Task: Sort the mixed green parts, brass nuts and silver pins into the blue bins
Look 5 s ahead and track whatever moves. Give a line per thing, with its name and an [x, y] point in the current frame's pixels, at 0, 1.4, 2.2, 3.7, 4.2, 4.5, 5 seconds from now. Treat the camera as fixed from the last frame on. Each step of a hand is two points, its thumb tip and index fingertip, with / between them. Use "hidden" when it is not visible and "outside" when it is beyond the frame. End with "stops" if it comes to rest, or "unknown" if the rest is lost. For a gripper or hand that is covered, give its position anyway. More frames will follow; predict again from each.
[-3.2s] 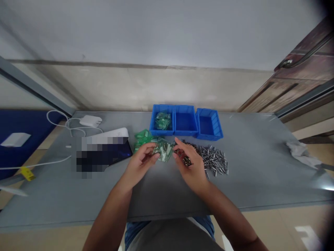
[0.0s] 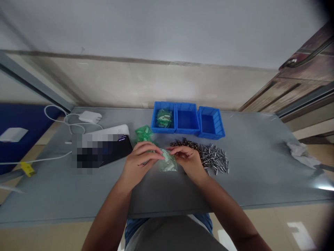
green plastic parts bag: [168, 160] [164, 151] [166, 114] [164, 119] stops
green plastic parts bag: hidden [145, 144] [152, 151] [166, 152] [168, 154] [163, 146] [167, 148]
left hand: [159, 157]/[164, 160] [164, 155]/[166, 155] [156, 155]/[159, 147] [156, 157]/[160, 154] [163, 160]/[165, 155] [157, 150]/[152, 135] [161, 156]/[163, 148]
right hand: [173, 156]/[171, 154] [174, 157]/[168, 147] [174, 124]/[175, 122] [172, 154]/[171, 147] [169, 155]/[168, 151] [170, 155]/[172, 137] [174, 147]/[171, 153]

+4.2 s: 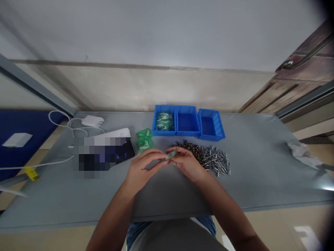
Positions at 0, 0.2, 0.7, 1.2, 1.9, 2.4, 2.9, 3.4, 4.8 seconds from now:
green plastic parts bag: [170, 156] [164, 149] [168, 150] [166, 137] [164, 121] stops
green plastic parts bag: hidden hidden [144, 143] [144, 143] [152, 140] [159, 158] [165, 157] [164, 147] [275, 135]
left hand: [164, 163]/[167, 157] [158, 152]/[154, 138] [163, 159]/[164, 151] [154, 154]/[158, 153] [151, 152]/[158, 148] [155, 153]/[159, 146] [158, 158]/[164, 154] [157, 155]/[157, 143] [159, 157]/[162, 153]
right hand: [170, 157]/[169, 153] [172, 158]/[173, 139] [175, 149]/[172, 155] unknown

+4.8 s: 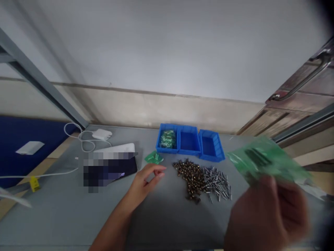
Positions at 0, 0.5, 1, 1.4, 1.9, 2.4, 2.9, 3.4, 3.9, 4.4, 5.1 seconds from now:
green plastic parts bag: [265, 162] [169, 141] [169, 141] [169, 141] [169, 141] [169, 141] [169, 141] [169, 141] [169, 141] [169, 141] hidden
green plastic parts bag: [154, 158] [154, 158] [164, 168] [170, 174] [169, 177] [169, 170] [173, 168] [171, 173] [171, 169] [188, 164] [168, 138]
left hand: [162, 175]/[165, 171] [161, 173]/[164, 170] [162, 169]/[165, 162] [167, 180]/[169, 171] [166, 183]/[170, 174] [166, 174]/[166, 160] [164, 176]/[166, 165] [165, 172]/[168, 167] [164, 173]/[167, 169] [164, 170]/[164, 174] [164, 174]/[166, 174]
right hand: [260, 181]/[261, 175] [179, 159]/[178, 155] [179, 171]/[177, 165] [176, 176]/[175, 174] [175, 178]/[173, 173] [179, 179]/[174, 168] [176, 174]/[173, 177] [175, 181]/[172, 179] [178, 174]/[172, 172] [193, 172]/[189, 169] [178, 167]/[177, 164]

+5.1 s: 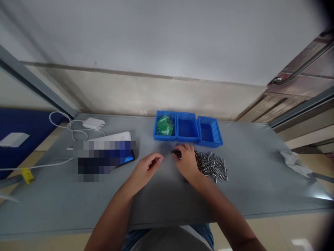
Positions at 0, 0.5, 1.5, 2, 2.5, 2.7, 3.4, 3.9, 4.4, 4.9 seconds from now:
small brass nut: hidden [175, 152] [168, 162] [169, 159] [169, 160] [168, 161] [207, 129] [187, 127] stops
small brass nut: hidden hidden hidden hidden hidden hidden hidden hidden [176, 153] [172, 163]
left hand: [162, 160]/[164, 161] [163, 160]/[165, 161] [168, 164]/[169, 162] [168, 163]/[169, 160] [167, 163]/[168, 160] [167, 164]/[168, 161] [164, 161]/[166, 159] [165, 161]/[168, 160] [165, 163]/[168, 160] [172, 167]/[173, 163]
right hand: [176, 154]/[175, 151] [177, 152]/[173, 151] [171, 161]/[171, 164] [174, 161]/[171, 160] [173, 161]/[171, 160] [172, 163]/[170, 161] [211, 137]/[211, 133] [178, 156]/[176, 154] [179, 154]/[175, 154] [174, 162]/[173, 159]

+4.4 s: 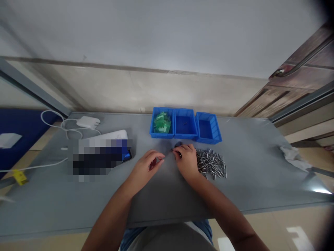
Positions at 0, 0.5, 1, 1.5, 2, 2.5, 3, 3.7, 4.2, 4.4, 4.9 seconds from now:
small brass nut: [174, 151] [168, 162] [166, 158] [176, 157] [179, 126] [179, 126] [179, 126] [179, 126] [179, 126] [179, 126] hidden
small brass nut: hidden hidden hidden hidden hidden [174, 150] [168, 158] [165, 158] [166, 158] [188, 145] [182, 126]
left hand: [162, 161]/[165, 158] [169, 166]/[170, 161] [164, 162]/[166, 158] [164, 163]/[165, 160] [164, 162]/[165, 160] [164, 163]/[165, 160] [164, 162]/[166, 160] [163, 162]/[165, 159] [163, 162]/[164, 161] [161, 160]/[163, 160] [161, 160]/[164, 159]
right hand: [176, 151]/[173, 152] [171, 161]/[170, 157] [171, 162]/[169, 157] [180, 158]/[178, 156] [176, 150]/[177, 147] [177, 152]/[174, 152] [171, 159]/[167, 158] [170, 161]/[167, 156] [170, 160]/[168, 157] [190, 149]/[191, 143] [173, 153]/[173, 151]

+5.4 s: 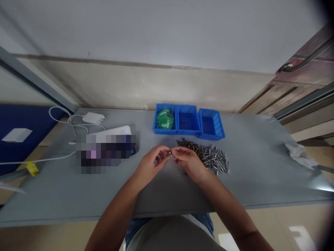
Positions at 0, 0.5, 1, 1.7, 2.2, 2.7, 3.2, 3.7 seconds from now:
small brass nut: [171, 153] [171, 157] [170, 152] [171, 153] [179, 154] hidden hidden hidden
right hand: [174, 152]/[172, 151] [173, 155]/[172, 157] [173, 153]/[172, 154] [175, 154]/[172, 154] [183, 156]/[182, 160] [196, 135]/[194, 132] [208, 143]/[206, 141] [193, 146]/[191, 144]

